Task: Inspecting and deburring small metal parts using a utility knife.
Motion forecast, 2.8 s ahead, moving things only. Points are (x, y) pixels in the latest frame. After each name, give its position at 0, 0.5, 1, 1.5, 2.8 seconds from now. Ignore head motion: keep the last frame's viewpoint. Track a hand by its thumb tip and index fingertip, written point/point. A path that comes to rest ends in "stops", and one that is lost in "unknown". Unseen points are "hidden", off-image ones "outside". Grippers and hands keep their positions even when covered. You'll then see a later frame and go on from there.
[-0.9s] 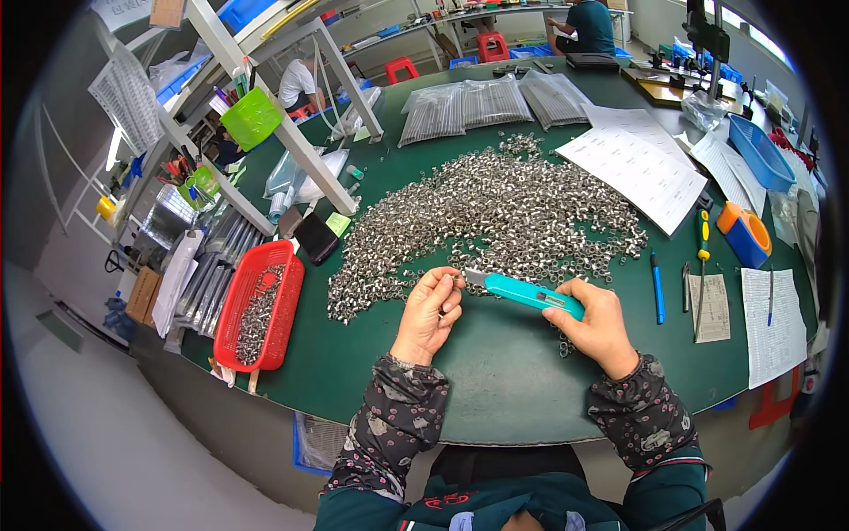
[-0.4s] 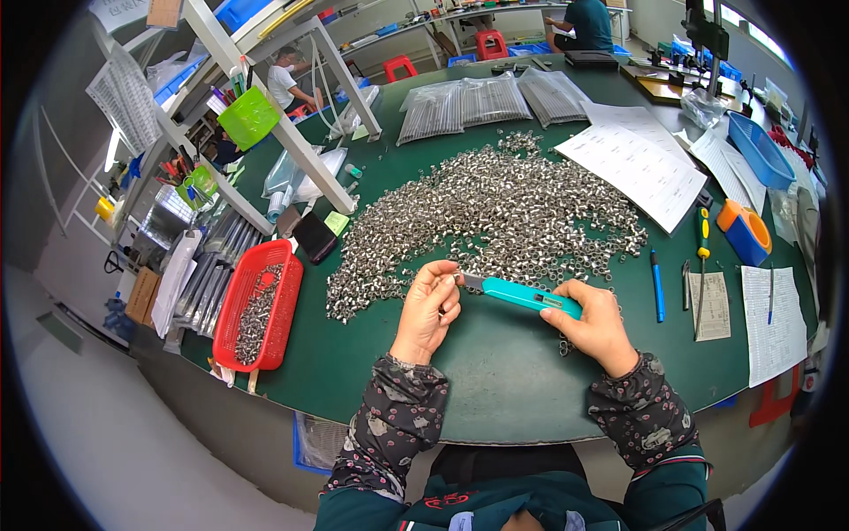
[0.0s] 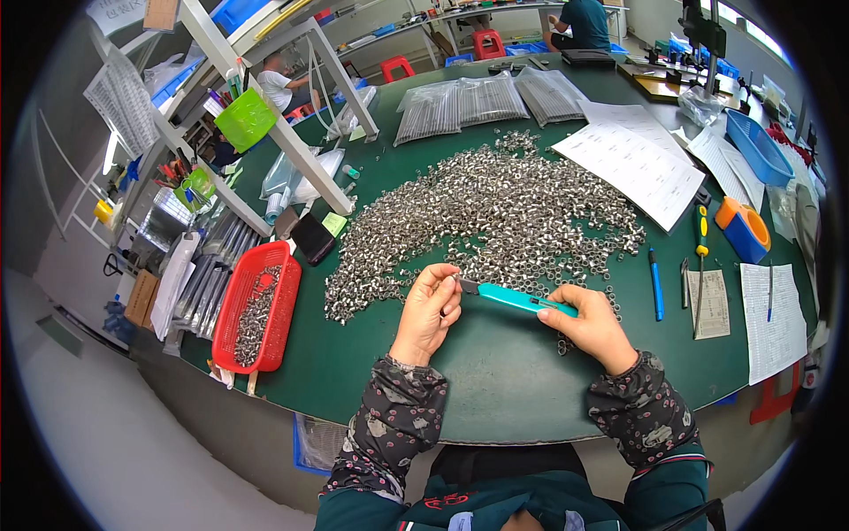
teal utility knife: (519, 300) (519, 290) (553, 245) (547, 251) (515, 302)
small metal ring: (458, 277) (457, 277) (502, 293) hidden hidden
left hand: (449, 280)/(454, 272) (448, 280)/(456, 274) (494, 293)/(498, 297) (545, 328)/(542, 317) (439, 275)/(450, 273)
right hand: (540, 318)/(551, 308) (545, 312)/(560, 298) (569, 275)/(577, 275) (563, 279)/(573, 275) (537, 321)/(548, 312)

